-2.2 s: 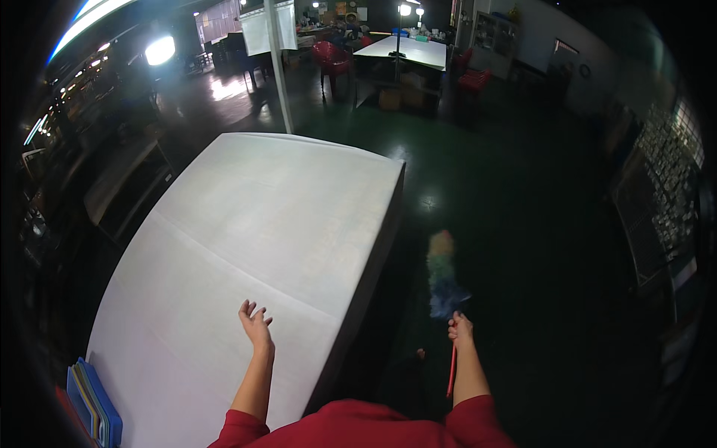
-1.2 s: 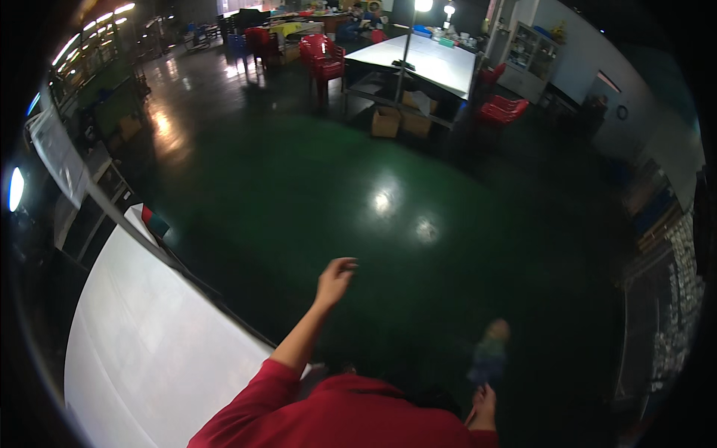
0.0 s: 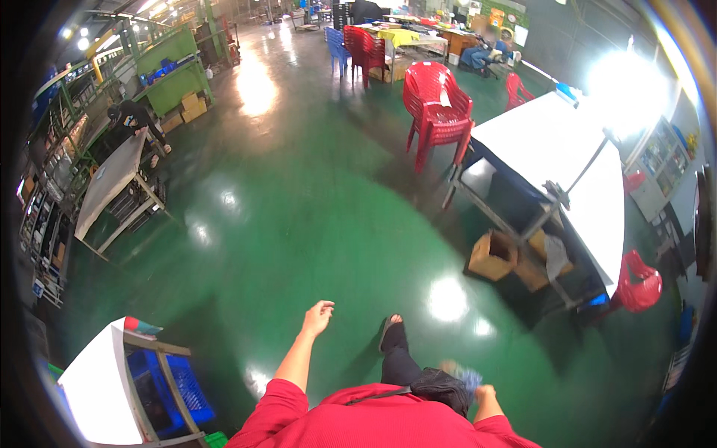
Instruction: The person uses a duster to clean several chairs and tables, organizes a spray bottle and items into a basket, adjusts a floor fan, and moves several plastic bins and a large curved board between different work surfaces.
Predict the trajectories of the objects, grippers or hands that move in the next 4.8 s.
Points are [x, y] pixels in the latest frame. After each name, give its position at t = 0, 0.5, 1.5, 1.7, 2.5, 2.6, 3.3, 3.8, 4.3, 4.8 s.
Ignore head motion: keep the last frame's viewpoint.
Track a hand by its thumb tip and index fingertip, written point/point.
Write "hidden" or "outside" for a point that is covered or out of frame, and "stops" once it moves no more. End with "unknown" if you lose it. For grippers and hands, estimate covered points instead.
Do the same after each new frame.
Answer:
rainbow feather duster: [462, 376] [442, 220] [381, 81] [376, 74] [391, 27] [388, 24] [374, 20] [356, 30] [362, 29] [363, 30]
left hand: [328, 308]/[331, 304] [308, 328]/[309, 333] [329, 151]/[327, 156] [330, 139]/[327, 144] [340, 92]/[339, 95] [333, 99]/[332, 101] [331, 38]/[331, 39] [296, 68]/[295, 70] [337, 28]/[338, 27] [368, 30]/[368, 32]
right hand: [475, 391]/[478, 394] [452, 226]/[459, 226] [393, 85]/[397, 86] [386, 80]/[391, 79] [395, 33]/[395, 35] [392, 31]/[392, 32] [379, 23]/[379, 24] [359, 30]/[361, 32] [357, 29]/[359, 31] [354, 31]/[354, 32]

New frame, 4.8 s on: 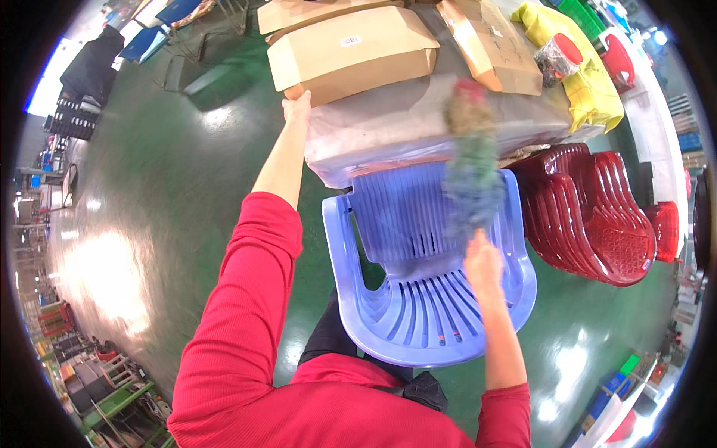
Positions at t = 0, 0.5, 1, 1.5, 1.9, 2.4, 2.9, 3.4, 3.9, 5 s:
rainbow feather duster: [474, 174] [466, 180] [514, 98] [466, 93] [517, 220] [572, 176] [571, 154] [567, 159] [599, 181] [651, 222]
left hand: [308, 92]/[295, 96] [308, 91]/[298, 93] [345, 96]/[336, 108] [344, 171]/[338, 176] [401, 110]/[395, 107] [486, 92]/[504, 68] [488, 86]/[503, 67] [490, 87]/[505, 67] [504, 106]/[508, 83] [640, 214]/[639, 208]
right hand: [475, 240]/[475, 240] [497, 274]/[501, 253] [540, 168]/[542, 154] [500, 155]/[495, 132] [576, 270]/[573, 251] [618, 224]/[616, 210] [606, 196]/[602, 184] [605, 200]/[601, 189] [627, 232]/[625, 221] [652, 254]/[651, 258]

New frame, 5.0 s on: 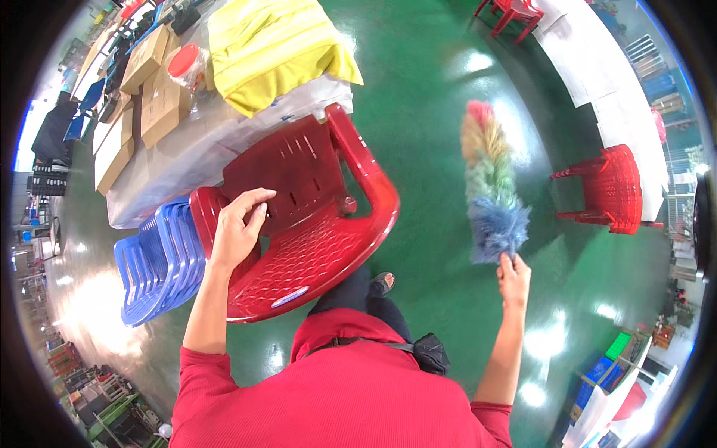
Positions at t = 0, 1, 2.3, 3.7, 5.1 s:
rainbow feather duster: [492, 190] [468, 1] [211, 4] outside outside
yellow cloth: [274, 47] [274, 47] [274, 47] [263, 22] [268, 29]
left hand: [264, 206]/[271, 194] [455, 10]/[455, 9] outside outside [241, 13]/[236, 17]
right hand: [502, 254]/[501, 264] [498, 22]/[502, 27] outside outside outside

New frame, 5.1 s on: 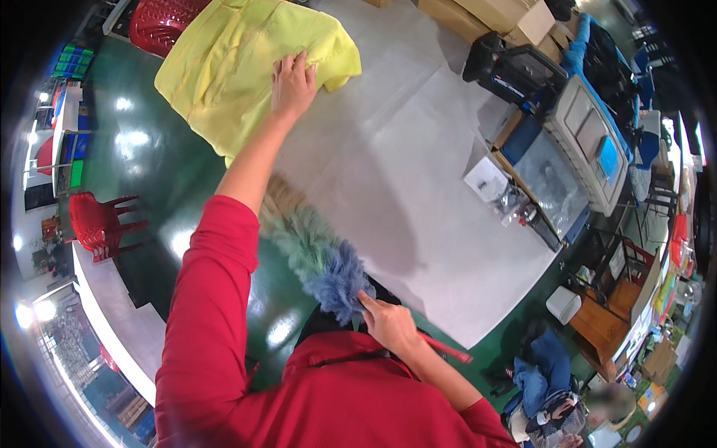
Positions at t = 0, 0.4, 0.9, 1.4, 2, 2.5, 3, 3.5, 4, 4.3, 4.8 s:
rainbow feather duster: [311, 249] [464, 152] [426, 193] [450, 283] [358, 301] [374, 250] [387, 248] [450, 258] [477, 247] [495, 207] [429, 151]
black portable work light with handle: [515, 72] [515, 72] [515, 72] [515, 72] [515, 72] [515, 72] [515, 72] [513, 77] [509, 72] [485, 60] [386, 18]
left hand: [311, 69]/[302, 52] [251, 75]/[248, 55] [236, 122]/[238, 104] [289, 190]/[298, 176] [339, 208]/[352, 196] [256, 245]/[260, 232] [427, 79]/[434, 65] [532, 68]/[541, 56] [526, 62]/[536, 55] [500, 47]/[509, 36] outside
right hand: [367, 312]/[362, 292] [470, 238]/[473, 222] [454, 282]/[454, 268] [436, 355]/[443, 348] [414, 346]/[412, 332] [435, 308]/[434, 293] [440, 307]/[442, 291] [424, 342]/[433, 336] [430, 329]/[440, 324] [437, 292]/[450, 284] [433, 236]/[441, 218]

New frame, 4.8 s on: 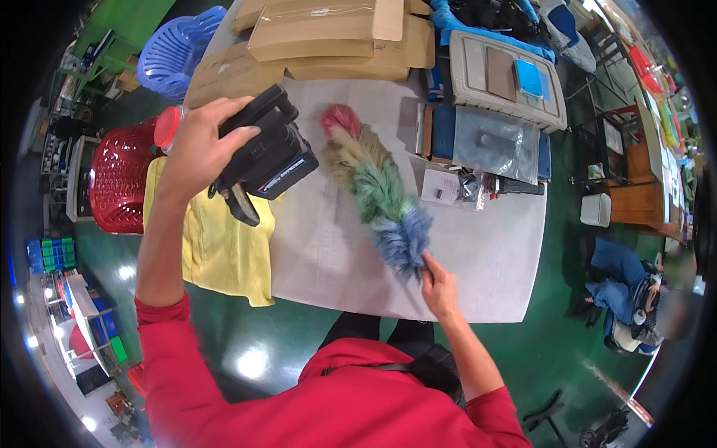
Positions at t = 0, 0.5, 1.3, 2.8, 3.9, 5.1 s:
rainbow feather duster: [381, 196] [371, 148] [358, 311] [349, 271] [316, 401] outside
black portable work light with handle: [263, 151] [244, 159] [377, 88] [398, 96] hidden hidden
left hand: [248, 129]/[252, 100] [218, 132]/[216, 100] [367, 70]/[369, 53] [252, 306]/[249, 297] outside outside
right hand: [427, 260]/[425, 241] [425, 208]/[419, 187] [437, 328]/[423, 317] [420, 294]/[405, 284] [326, 391]/[322, 386] outside

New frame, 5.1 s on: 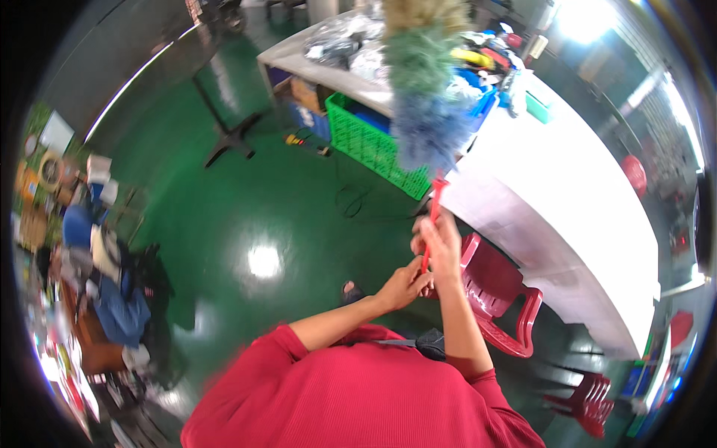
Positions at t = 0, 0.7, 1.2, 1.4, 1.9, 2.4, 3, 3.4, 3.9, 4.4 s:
rainbow feather duster: [426, 78] [450, 34] [425, 15] [446, 14] [429, 41] [432, 50] [410, 37] [406, 45] [421, 58] [489, 76]
clear zip bag of small parts: [515, 94] [515, 94] [515, 94] [515, 94] [520, 86] [544, 118] [547, 109] stops
blue spray bottle: [504, 90] [504, 90] [504, 90] [504, 90] [504, 90] [504, 90] [504, 90] [504, 90] [504, 90] [535, 92]
left hand: [430, 281]/[434, 273] [339, 169]/[342, 166] [429, 78]/[433, 73] [447, 65]/[447, 61] [452, 62]/[449, 59] [457, 62]/[453, 61] [457, 56]/[450, 54] [449, 58]/[444, 57] [445, 67]/[440, 66] [467, 77]/[465, 79]
right hand: [429, 221]/[437, 201] [451, 113]/[449, 108] [428, 89]/[441, 80] [442, 77]/[452, 65] [518, 91]/[526, 88] [555, 120]/[556, 121] [523, 106]/[522, 103] [529, 112]/[528, 109] [506, 95]/[514, 85] [536, 86]/[541, 92]

